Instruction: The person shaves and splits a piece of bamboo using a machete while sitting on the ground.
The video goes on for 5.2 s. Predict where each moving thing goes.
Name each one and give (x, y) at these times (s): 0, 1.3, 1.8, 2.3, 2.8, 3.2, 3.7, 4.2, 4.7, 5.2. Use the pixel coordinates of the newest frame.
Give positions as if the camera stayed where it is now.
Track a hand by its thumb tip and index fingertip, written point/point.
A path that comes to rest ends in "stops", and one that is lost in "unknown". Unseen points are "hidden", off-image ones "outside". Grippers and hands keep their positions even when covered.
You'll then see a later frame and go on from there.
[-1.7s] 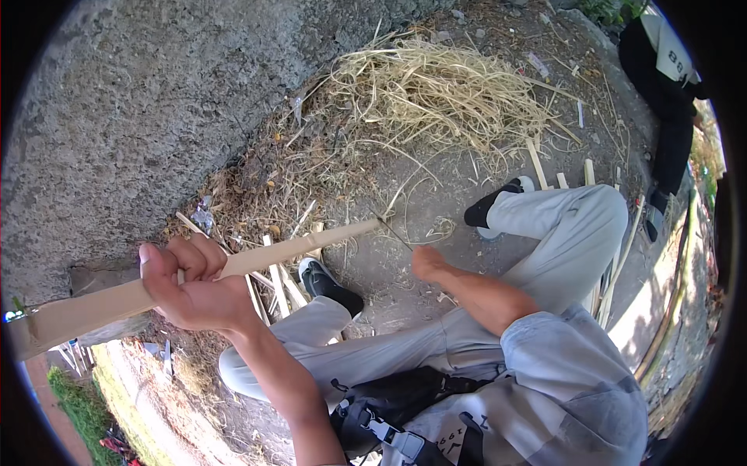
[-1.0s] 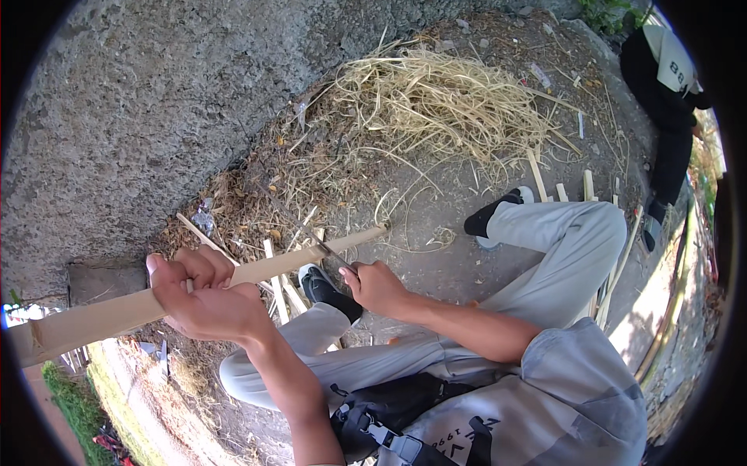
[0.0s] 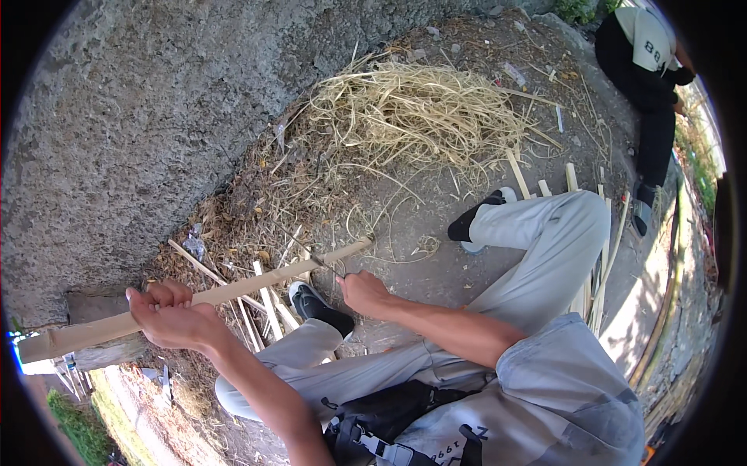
long flat bamboo strip: (222, 294) (220, 284) (218, 286) (211, 298) (212, 307) (210, 302) (214, 297) (212, 296) (213, 298) (223, 302)
machete with wooden handle: (323, 264) (388, 256) (387, 257) (378, 259) (358, 280) (375, 258) (384, 257) (378, 258) (382, 256) (390, 253)
left hand: (128, 294)/(160, 316) (125, 276)/(156, 297) (124, 285)/(150, 303) (124, 298)/(157, 320) (126, 312)/(155, 330) (126, 297)/(158, 320) (127, 289)/(159, 315) (126, 290)/(158, 315) (130, 287)/(162, 315) (137, 293)/(173, 320)
right hand: (339, 280)/(352, 287) (400, 272)/(408, 275) (389, 277)/(401, 279) (383, 267)/(400, 279) (372, 289)/(387, 302) (391, 268)/(404, 281) (397, 265)/(404, 275) (393, 270)/(401, 277) (396, 267)/(404, 277) (401, 264)/(408, 271)

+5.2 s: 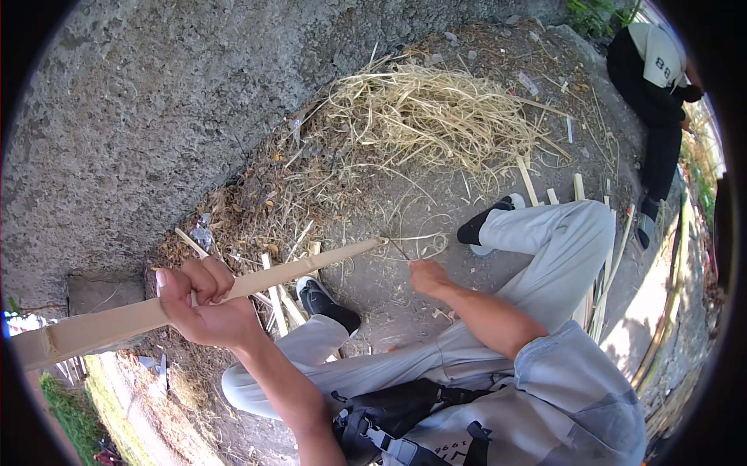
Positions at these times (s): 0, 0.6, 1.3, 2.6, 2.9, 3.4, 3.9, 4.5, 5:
long flat bamboo strip: (243, 285) (257, 285) (264, 284) (228, 316) (210, 344) (214, 337) (211, 359) (221, 368) (211, 364)
machete with wooden handle: (400, 250) (400, 258) (395, 253) hidden (397, 238) (408, 225) (404, 270) (438, 126) (423, 192)
left hand: (153, 271)/(189, 301) (176, 281)/(201, 307) (180, 266)/(205, 299) (87, 408)/(128, 426) (96, 379)/(132, 398) (97, 374)/(130, 393) (102, 418)/(134, 433) (109, 432)/(138, 443) (106, 404)/(138, 418)
right hand: (411, 263)/(417, 270) (412, 272)/(413, 282) (409, 276)/(411, 278) (400, 264)/(401, 255) (408, 254)/(417, 262) (410, 237)/(424, 255) (417, 272)/(431, 267) (455, 134)/(455, 135) (432, 195)/(453, 198)

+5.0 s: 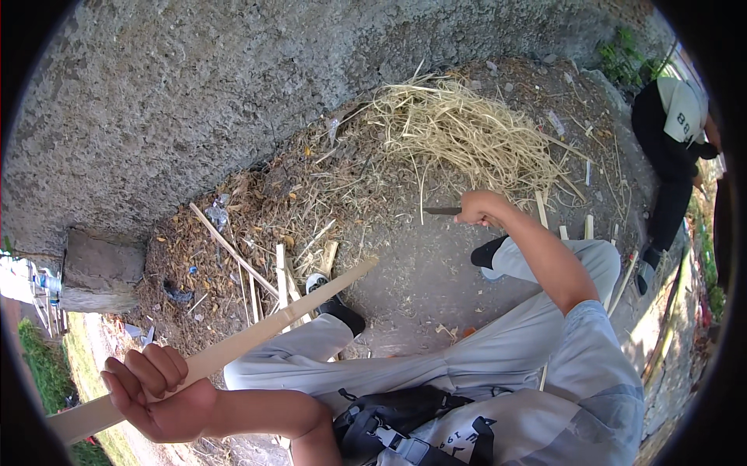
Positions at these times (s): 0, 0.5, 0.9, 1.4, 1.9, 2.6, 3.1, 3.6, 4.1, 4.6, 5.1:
long flat bamboo strip: (236, 346) (232, 354) (230, 351) (224, 362) (250, 295) (249, 278) (258, 280) (256, 275) (254, 279) (253, 278) (260, 303)
machete with wooden handle: (448, 211) (409, 262) (438, 199) (411, 174) (428, 251) (377, 275) (398, 271) (409, 271) (408, 271) (388, 272) (390, 282)
left hand: (105, 376)/(141, 395) (106, 389)/(141, 407) (103, 380)/(138, 401) (103, 387)/(138, 407) (162, 270)/(193, 303) (162, 250)/(184, 287) (168, 257)/(193, 297) (165, 255)/(182, 289) (163, 253)/(183, 291) (157, 260)/(175, 294) (166, 307)/(184, 335)
right hand: (456, 215)/(475, 220) (427, 265)/(442, 266) (436, 205)/(446, 210) (414, 202)/(424, 208) (428, 263)/(440, 277) (389, 281)/(397, 289) (407, 284)/(417, 294) (419, 278)/(428, 287) (415, 280)/(424, 288) (399, 278)/(408, 284) (401, 288)/(410, 295)

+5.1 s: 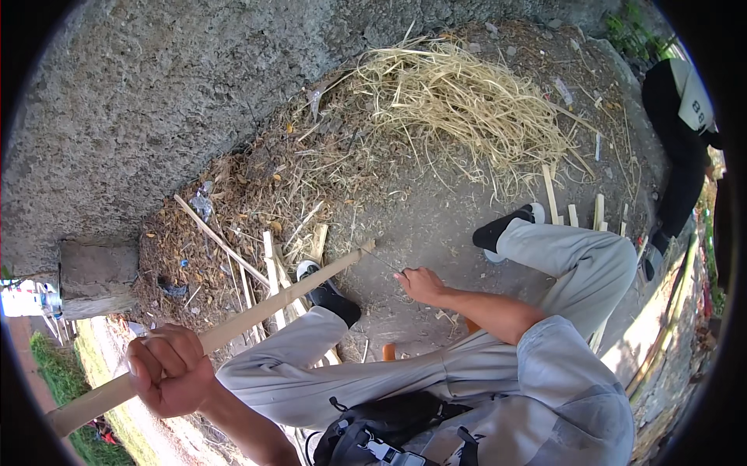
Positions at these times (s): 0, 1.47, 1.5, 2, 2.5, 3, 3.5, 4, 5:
long flat bamboo strip: (228, 331) (228, 339) (229, 338) (228, 339) (225, 341) (218, 340) (232, 319) (167, 170) (150, 196)
machete with wooden handle: (386, 266) (392, 262) (393, 262) (390, 260) (373, 264) (387, 260) (436, 161) (281, 157) (252, 178)
left hand: (131, 354)/(157, 375) (130, 364)/(155, 385) (130, 364)/(155, 385) (133, 364)/(158, 386) (132, 366)/(158, 388) (133, 355)/(158, 375) (109, 307)/(140, 337) (180, 176)/(232, 197) (231, 278)/(208, 235)
right hand: (397, 272)/(408, 278) (407, 276)/(414, 279) (408, 275)/(414, 279) (404, 274)/(413, 277) (398, 278)/(404, 277) (404, 272)/(413, 274) (428, 223)/(434, 231) (287, 291)/(322, 260) (285, 286)/(317, 263)

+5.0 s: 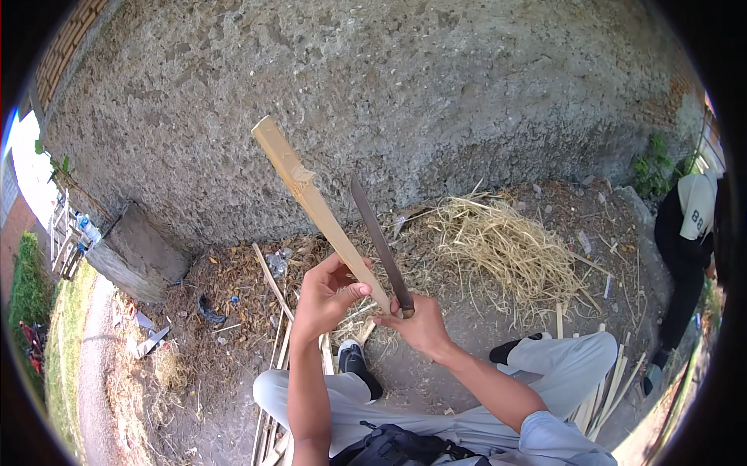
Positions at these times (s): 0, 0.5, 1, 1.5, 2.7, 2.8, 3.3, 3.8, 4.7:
long flat bamboo strip: (327, 224) (338, 241) (361, 230) (365, 226) (463, 236) (459, 236) (463, 234) (447, 228) (473, 223)
machete with wooden handle: (383, 248) (394, 247) (411, 240) (417, 239) (482, 243) (478, 243) (478, 248) (463, 249) (483, 256)
left hand: (372, 284)/(365, 260) (371, 281)/(380, 273) (404, 283)/(388, 256) (405, 275)/(389, 242) (439, 323)/(437, 321) (438, 320)/(438, 321) (409, 285)/(411, 288) (395, 272)/(399, 275) (318, 265)/(319, 268)
right hand: (375, 319)/(399, 312) (382, 316)/(403, 311) (396, 311)/(415, 308) (399, 310)/(421, 306) (450, 285)/(467, 288) (446, 284)/(463, 288) (448, 280)/(466, 285) (438, 287)/(457, 292) (452, 288)/(472, 292)

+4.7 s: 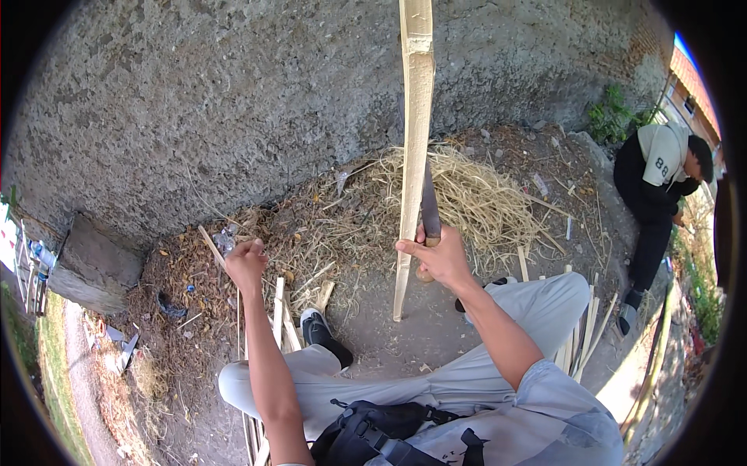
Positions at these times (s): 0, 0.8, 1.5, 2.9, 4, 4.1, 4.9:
long flat bamboo strip: (414, 169) (399, 175) (394, 176) (386, 176) (325, 170) (319, 174) (452, 157)
machete with wooden handle: (430, 204) (421, 201) (419, 192) (409, 198) (371, 194) (370, 194) (475, 173)
left hand: (258, 238)/(259, 241) (387, 244)/(386, 241) (387, 238)/(387, 234) (366, 243)/(372, 239) (319, 223)/(319, 221) (321, 228)/(319, 221) (310, 217)/(302, 196)
right hand: (400, 242)/(422, 243) (396, 247)/(413, 248) (395, 247)/(413, 250) (390, 253)/(406, 256) (371, 263)/(388, 265) (370, 263)/(387, 266) (435, 225)/(447, 235)

